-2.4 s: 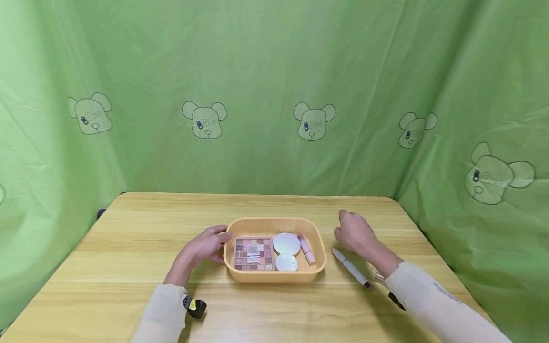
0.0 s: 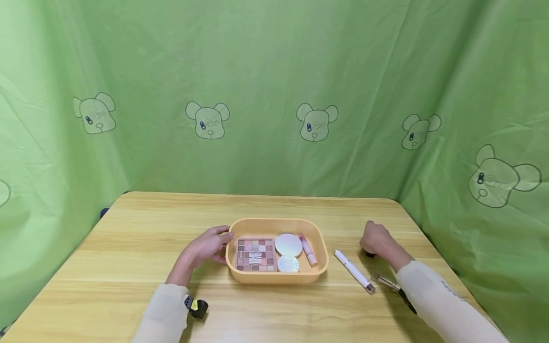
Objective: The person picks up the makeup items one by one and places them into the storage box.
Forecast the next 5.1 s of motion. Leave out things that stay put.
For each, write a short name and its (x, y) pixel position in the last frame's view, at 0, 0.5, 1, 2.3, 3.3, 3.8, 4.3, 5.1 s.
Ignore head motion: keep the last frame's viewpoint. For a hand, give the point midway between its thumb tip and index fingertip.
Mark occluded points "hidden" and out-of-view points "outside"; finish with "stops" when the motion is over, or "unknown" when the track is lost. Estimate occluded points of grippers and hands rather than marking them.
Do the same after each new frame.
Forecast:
black lipstick: (370, 253) (357, 234) (340, 228) (310, 234) (301, 253) (301, 257) stops
right hand: (382, 235) (370, 234) (353, 226) (322, 235) (322, 253) (320, 256) stops

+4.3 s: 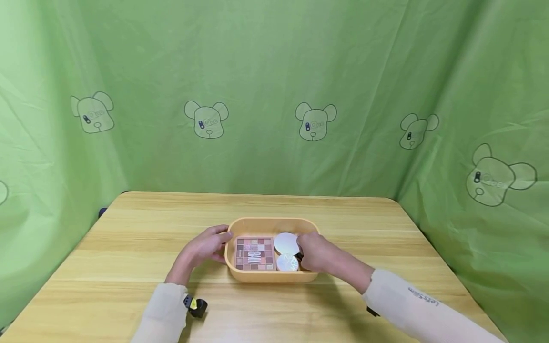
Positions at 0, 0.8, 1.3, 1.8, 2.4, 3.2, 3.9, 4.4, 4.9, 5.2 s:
right hand: (320, 256) (317, 258) (316, 259) (317, 259) (316, 260) (316, 264) (315, 263) (314, 263) (319, 237) (330, 228)

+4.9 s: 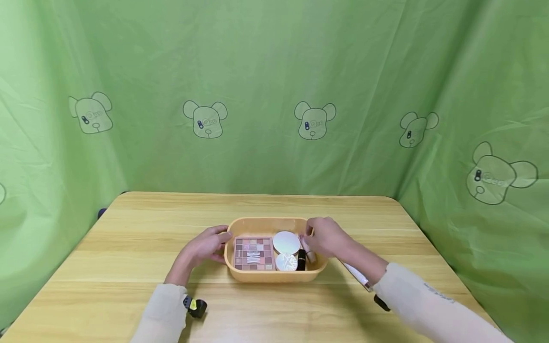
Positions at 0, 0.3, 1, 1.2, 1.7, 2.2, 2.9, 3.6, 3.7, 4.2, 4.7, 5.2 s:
white makeup pen with dark tip: (355, 272) (355, 272) (355, 272) (355, 272) (353, 269) (352, 268) (352, 268) (350, 265) (350, 265) (348, 257) (348, 248) (341, 239)
right hand: (319, 236) (330, 228) (348, 243) (351, 251) (357, 262) (359, 263) (359, 261) (359, 260) (358, 258) (354, 250) (356, 243) (350, 234)

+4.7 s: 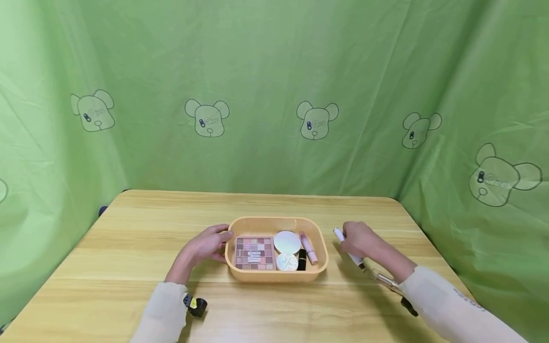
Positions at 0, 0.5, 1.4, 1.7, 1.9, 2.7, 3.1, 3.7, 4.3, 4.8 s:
white makeup pen with dark tip: (349, 249) (343, 239) (320, 227) (311, 228) (307, 230) (295, 238) (290, 241) (287, 241) stops
right hand: (357, 244) (351, 234) (330, 223) (319, 225) (313, 229) (305, 237) (301, 240) (299, 241) (293, 240) (298, 241)

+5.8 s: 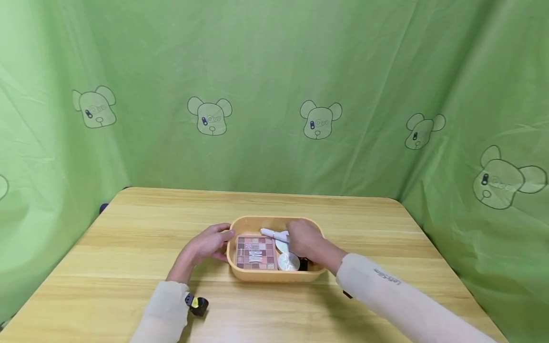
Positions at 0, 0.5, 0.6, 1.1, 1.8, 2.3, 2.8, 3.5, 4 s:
white makeup pen with dark tip: (282, 237) (277, 234) (275, 234) (275, 234) (272, 233) (266, 231) stops
right hand: (307, 240) (303, 236) (303, 236) (306, 233) (304, 238) (302, 238) (301, 238) (304, 232) (312, 228)

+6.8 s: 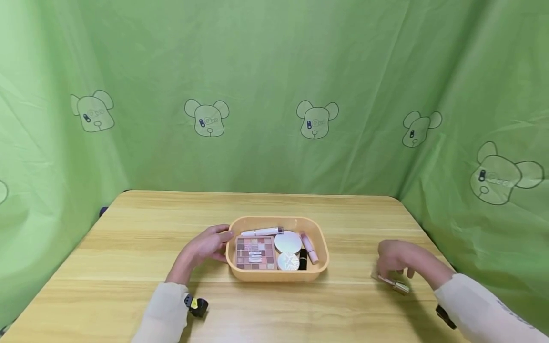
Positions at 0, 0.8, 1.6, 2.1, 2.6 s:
beige cosmetic tube with metallic cap: (391, 282) (391, 281) (382, 269) (377, 263) (361, 249)
right hand: (397, 267) (403, 277) unknown

